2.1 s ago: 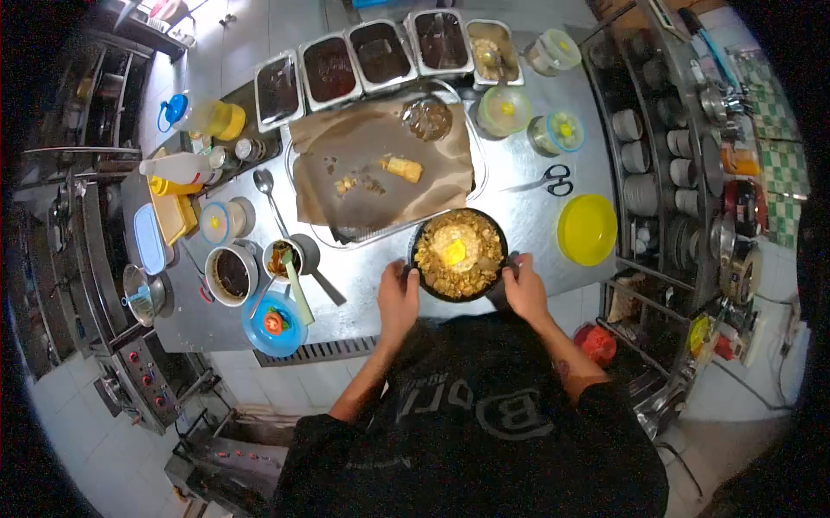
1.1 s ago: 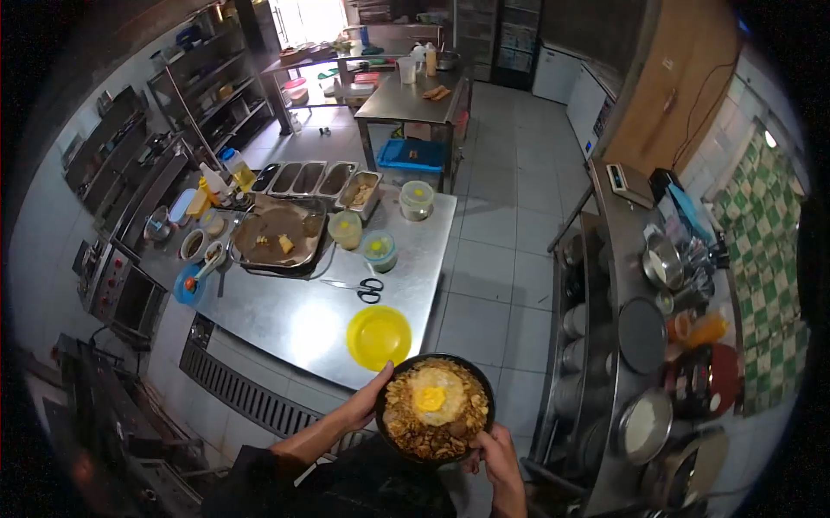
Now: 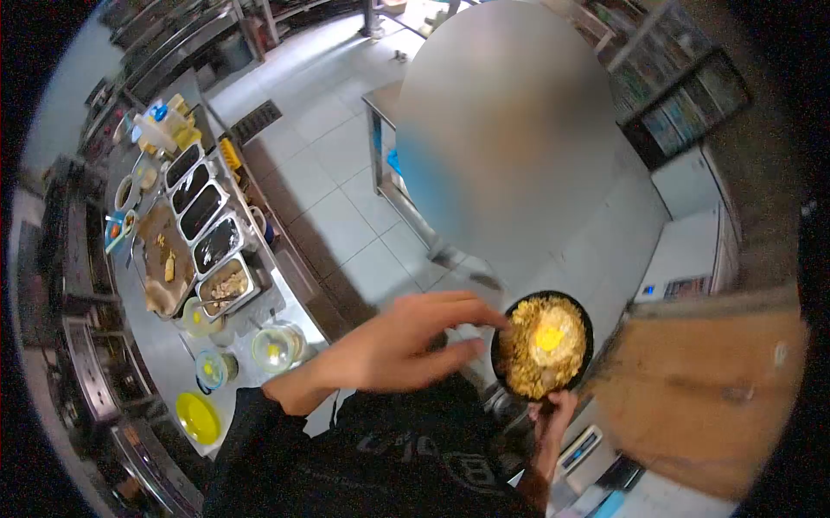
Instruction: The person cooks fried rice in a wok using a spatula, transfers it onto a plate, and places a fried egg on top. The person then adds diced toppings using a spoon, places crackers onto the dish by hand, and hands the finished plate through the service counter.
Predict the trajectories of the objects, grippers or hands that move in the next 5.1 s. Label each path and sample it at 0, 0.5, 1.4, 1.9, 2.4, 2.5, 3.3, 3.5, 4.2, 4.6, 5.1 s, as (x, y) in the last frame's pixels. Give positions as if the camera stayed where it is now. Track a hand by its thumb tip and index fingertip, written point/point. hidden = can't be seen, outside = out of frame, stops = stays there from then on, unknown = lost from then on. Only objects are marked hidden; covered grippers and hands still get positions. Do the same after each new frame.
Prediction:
black skillet of fried rice with egg: (542, 344) (454, 104) outside outside outside outside outside stops
left hand: (474, 348)/(497, 326) outside (262, 44)/(260, 48) outside outside outside outside outside outside outside outside
right hand: (558, 390)/(556, 393) (472, 113)/(465, 118) outside outside outside outside outside outside outside outside outside

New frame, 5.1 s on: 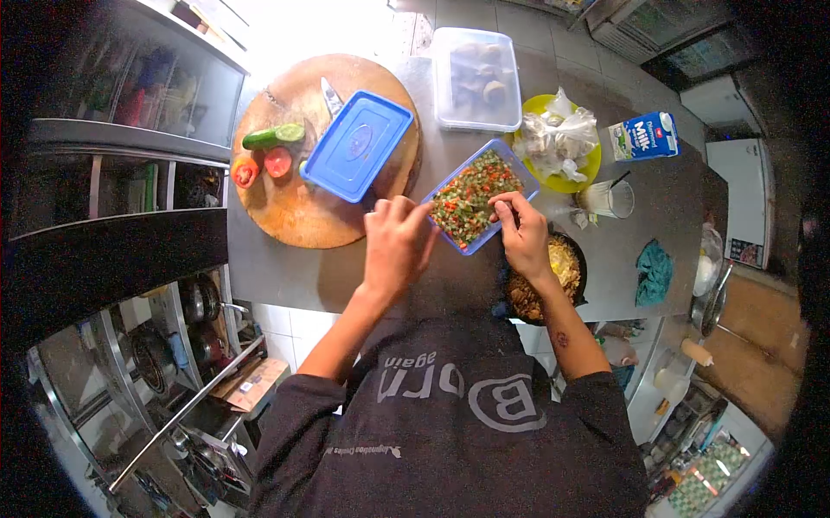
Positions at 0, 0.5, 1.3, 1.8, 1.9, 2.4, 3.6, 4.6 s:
metal spoon: (494, 211) (478, 223) (474, 231) (483, 219) (483, 217) (518, 215) (552, 318) (483, 216)
left hand: (431, 228)/(428, 204) (445, 233)/(444, 218) (452, 236)/(447, 226) (442, 230)/(439, 222) (442, 227)/(440, 215) (456, 228)/(461, 213) (527, 309)/(533, 305) (456, 233)/(450, 225)
right hand: (500, 203)/(497, 203) (500, 228)/(493, 226) (495, 243)/(490, 239) (514, 220)/(502, 220) (520, 217)/(507, 217) (566, 221)/(550, 221) (570, 342)/(569, 336) (509, 230)/(507, 223)

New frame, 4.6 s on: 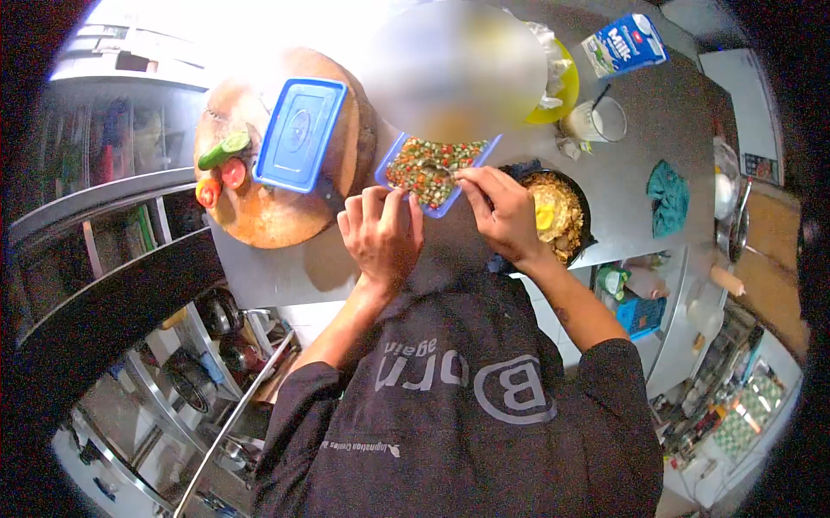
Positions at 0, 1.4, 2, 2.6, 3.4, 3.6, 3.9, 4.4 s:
blue rectangular lid: (300, 135) (300, 135) (300, 135) (300, 135) (304, 125) (302, 121) (301, 115) (448, 138)
metal spoon: (445, 171) (430, 180) (511, 187) (573, 271) (449, 151) (468, 139) (493, 146) (506, 133)
left hand: (413, 198)/(404, 191) (414, 203)/(402, 182) (427, 198)/(419, 173) (538, 275)/(550, 264) (328, 157)/(260, 126) (328, 157)/(260, 122) (327, 154)/(253, 122) (461, 191)/(412, 122)
right hand: (471, 181)/(468, 174) (474, 192)/(464, 187) (573, 203)/(555, 199) (597, 300)/(590, 290) (495, 197)/(480, 180) (521, 166)/(512, 159) (563, 161)/(544, 157) (574, 136)/(555, 134)

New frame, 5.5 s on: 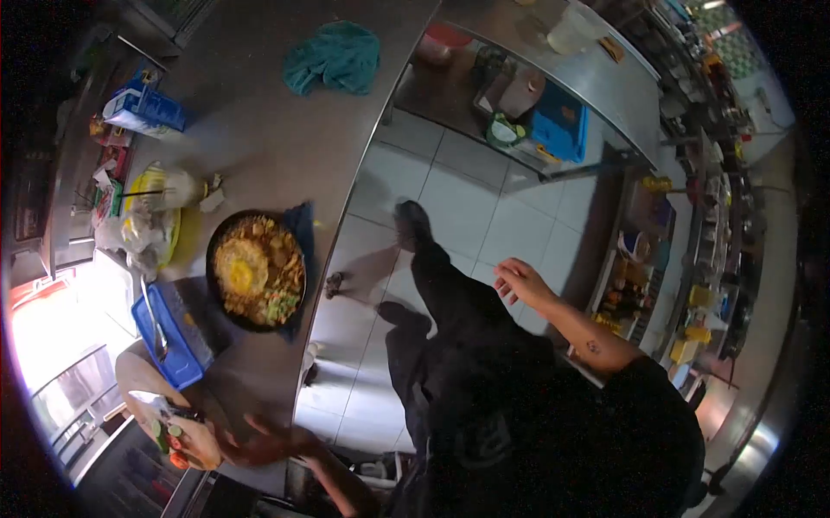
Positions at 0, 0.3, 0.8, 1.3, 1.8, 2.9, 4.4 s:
clear plastic tub of crackers: (437, 49) hidden hidden hidden (507, 127) (272, 58) (258, 96)
round pink ribbed lid: (445, 34) hidden hidden hidden (513, 107) (273, 57) (319, 7)
left hand: (241, 413)/(216, 432) (388, 257)/(365, 265) (416, 176)/(400, 181) unknown
right hand: (497, 269)/(499, 275) (460, 109)/(464, 118) (462, 61)/(463, 67) unknown

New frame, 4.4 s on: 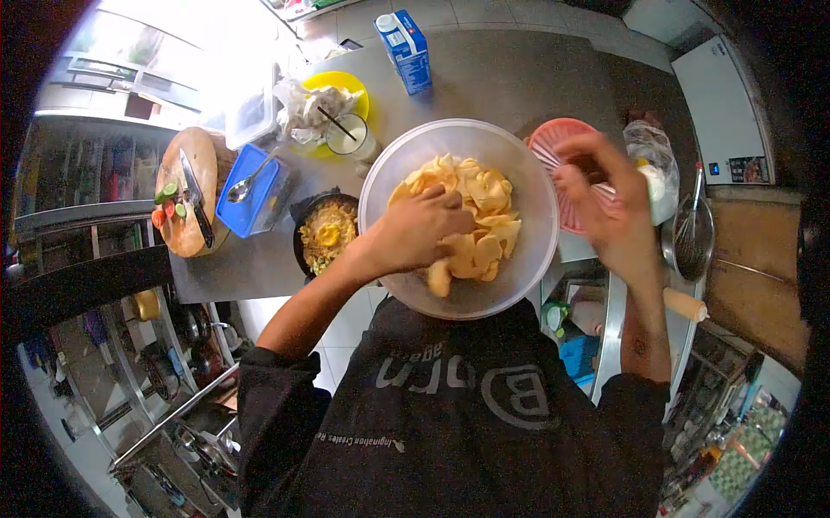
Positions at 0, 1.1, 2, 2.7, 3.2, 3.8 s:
handful of pale crackers: hidden hidden (273, 234) (285, 238) (297, 219) (276, 255)
left hand: (447, 249)/(461, 226) (318, 219)/(314, 209) (272, 241)/(268, 219) (289, 238)/(292, 215) (298, 219)/(284, 188) (274, 252)/(267, 233)
right hand: (571, 173)/(569, 157) (419, 252)/(394, 230) (399, 239)/(384, 221) (456, 227)/(446, 221) (363, 213)/(362, 195) (465, 199)/(451, 186)

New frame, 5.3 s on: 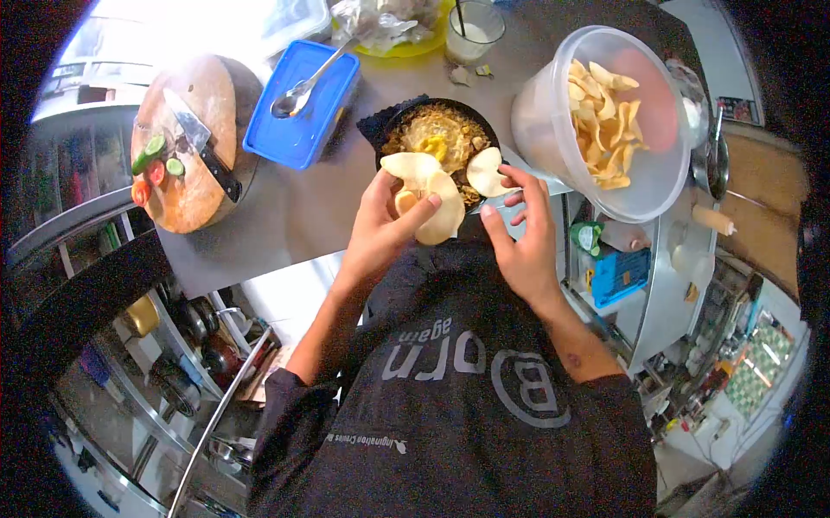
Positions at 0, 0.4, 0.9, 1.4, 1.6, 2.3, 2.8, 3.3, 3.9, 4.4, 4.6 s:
clear plastic tub of crackers: (603, 124) (603, 124) (603, 124) (603, 124) (603, 124) (603, 124) (603, 124) (620, 111) (621, 104) (620, 107) (608, 106)
round pink ribbed lid: (652, 117) (652, 117) (652, 117) (652, 117) (652, 117) (652, 117) (646, 99) (687, 100) (646, 101) (633, 102) (635, 101)
handful of pale crackers: (425, 194) (464, 188) (482, 184) (476, 188) (485, 194) (487, 177) stops
left hand: (439, 201)/(424, 168) (480, 202)/(470, 179) (469, 198)/(464, 171) (466, 206)/(465, 194) (453, 216)/(443, 188) (464, 197)/(453, 174) (562, 143)/(542, 108) (616, 113)/(594, 81) (634, 74)/(596, 69) (603, 73)/(571, 85) (421, 120)/(403, 122)
right hand: (483, 215)/(499, 175) (491, 201)/(491, 186) (491, 186)/(504, 168) (489, 210)/(488, 194) (499, 201)/(502, 186) (524, 224)/(521, 216) (663, 136)/(659, 141) (714, 141)/(713, 137) (705, 101)/(696, 87) (702, 95)/(683, 93) (713, 184)/(703, 180)

